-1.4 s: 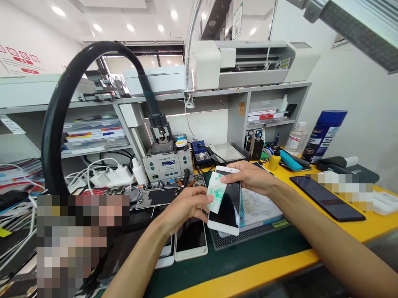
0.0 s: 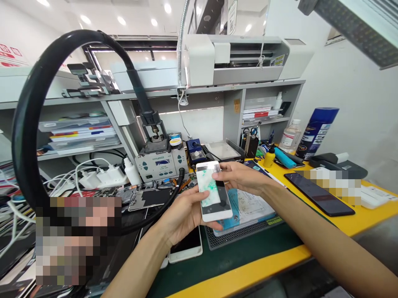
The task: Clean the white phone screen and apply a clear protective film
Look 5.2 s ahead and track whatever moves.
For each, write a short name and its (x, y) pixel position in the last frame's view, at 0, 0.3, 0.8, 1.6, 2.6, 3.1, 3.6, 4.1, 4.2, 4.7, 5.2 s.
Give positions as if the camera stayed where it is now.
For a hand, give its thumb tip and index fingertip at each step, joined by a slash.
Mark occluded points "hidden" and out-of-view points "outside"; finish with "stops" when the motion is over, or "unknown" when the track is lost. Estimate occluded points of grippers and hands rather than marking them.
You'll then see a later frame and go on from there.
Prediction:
white smartphone: (214, 190) (209, 187) (209, 188) (208, 187) (210, 188) (210, 190) (211, 192) (211, 192) (212, 193) (215, 199) (215, 200)
white cleaning wipe with green stains: (208, 187) (204, 184) (204, 185) (202, 184) (206, 186) (206, 188) (207, 191) (208, 188) (208, 189) (213, 196) (213, 196)
left hand: (211, 192)/(218, 184) (206, 188)/(213, 180) (205, 185)/(214, 181) (206, 186)/(213, 182) (214, 196)/(216, 184) (214, 193)/(215, 183) (218, 196)/(217, 189) (217, 193)/(217, 188) (218, 194)/(217, 190) (222, 201)/(220, 199) (224, 201)/(220, 199)
right hand: (212, 177)/(206, 174) (209, 184)/(203, 183) (208, 185)/(204, 185) (209, 194)/(204, 185) (209, 190)/(207, 186) (208, 185)/(207, 185) (207, 184)/(207, 186) (211, 174)/(210, 174) (214, 168)/(213, 163) (214, 177)/(214, 178) (214, 178)/(215, 179)

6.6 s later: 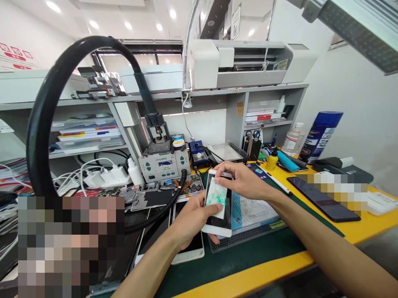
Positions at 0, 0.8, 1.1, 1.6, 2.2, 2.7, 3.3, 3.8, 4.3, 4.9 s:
white smartphone: (218, 202) (219, 204) (214, 195) (214, 197) (215, 195) (212, 192) (218, 194) (217, 195) (215, 192) (213, 190)
white cleaning wipe with green stains: (216, 198) (217, 199) (211, 190) (212, 192) (212, 190) (209, 187) (214, 189) (217, 193) (214, 189) (212, 189)
left hand: (224, 204)/(222, 203) (224, 206)/(225, 203) (222, 198)/(222, 194) (221, 191)/(224, 191) (225, 200)/(226, 197) (221, 197)/(221, 191) (220, 197)/(226, 198) (217, 195)/(226, 195) (215, 190)/(224, 192) (216, 189)/(223, 192)
right hand: (218, 179)/(218, 181) (213, 178)/(215, 169) (213, 172)/(213, 182) (208, 183)/(214, 191) (209, 180)/(213, 189) (210, 187)/(211, 192) (215, 189)/(213, 190) (219, 191)/(216, 194) (220, 192)/(213, 188) (219, 191)/(210, 183)

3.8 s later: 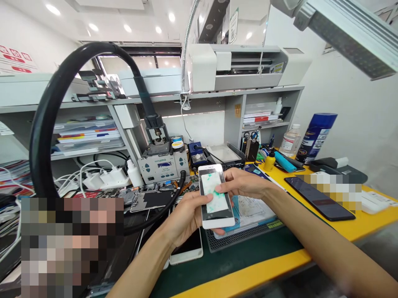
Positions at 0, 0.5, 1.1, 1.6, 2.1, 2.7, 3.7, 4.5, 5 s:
left hand: (215, 195)/(224, 195) (213, 190)/(222, 193) (214, 189)/(221, 192) (217, 192)/(225, 200) (217, 193)/(225, 200) (214, 189)/(225, 199) (213, 189)/(225, 205) (214, 190)/(222, 212) (213, 190)/(225, 208)
right hand: (217, 192)/(214, 194) (218, 192)/(211, 189) (216, 191)/(208, 183) (215, 179)/(209, 181) (215, 179)/(212, 183) (213, 178)/(211, 182) (215, 177)/(219, 176) (216, 173)/(217, 172) (217, 176)/(219, 178)

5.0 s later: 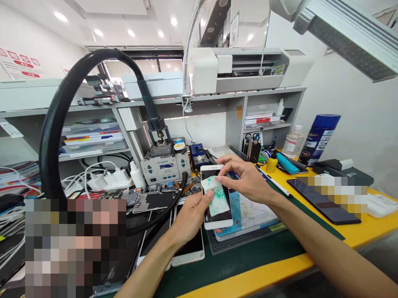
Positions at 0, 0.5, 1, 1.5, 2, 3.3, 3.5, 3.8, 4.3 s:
white smartphone: (216, 196) (213, 194) (208, 190) stops
white cleaning wipe with green stains: (216, 196) (213, 197) (210, 193) stops
left hand: (214, 192)/(227, 210) (215, 189)/(222, 192) (210, 186)/(219, 191) (209, 186)/(217, 191) (209, 187)/(216, 190) (208, 190)/(215, 188) stops
right hand: (219, 178)/(220, 180) (221, 185)/(224, 188) (220, 178)/(224, 186) (212, 186)/(217, 190) (212, 188)/(214, 191) (215, 195)/(215, 199) stops

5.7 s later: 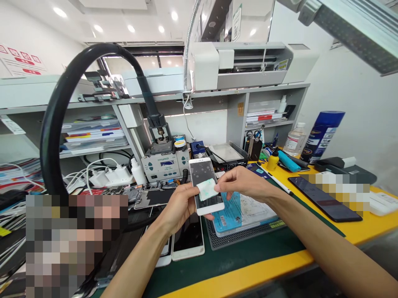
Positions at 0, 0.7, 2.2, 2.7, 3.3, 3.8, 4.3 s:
right hand: (216, 191)/(216, 195) (216, 192)/(217, 196) (214, 189)/(221, 192) (214, 185)/(219, 186) (213, 185)/(220, 186) (214, 186)/(222, 181) (213, 186)/(222, 181)

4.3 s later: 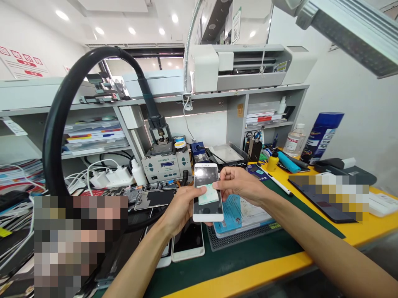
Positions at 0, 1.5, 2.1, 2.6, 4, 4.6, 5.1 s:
white cleaning wipe with green stains: (208, 194) (207, 192) (206, 191) (206, 189) (208, 187) (215, 171) (203, 192)
left hand: (206, 187)/(215, 192) (205, 185)/(213, 192) (208, 187)/(213, 194) (204, 186)/(212, 190) (205, 180)/(213, 196) (198, 176)/(219, 182) (202, 181)/(220, 188)
right hand: (213, 187)/(222, 182) (214, 198)/(222, 188) (210, 189)/(223, 184) (210, 187)/(225, 184) (206, 186)/(217, 180) (213, 171)/(211, 180) (204, 192)/(208, 179)

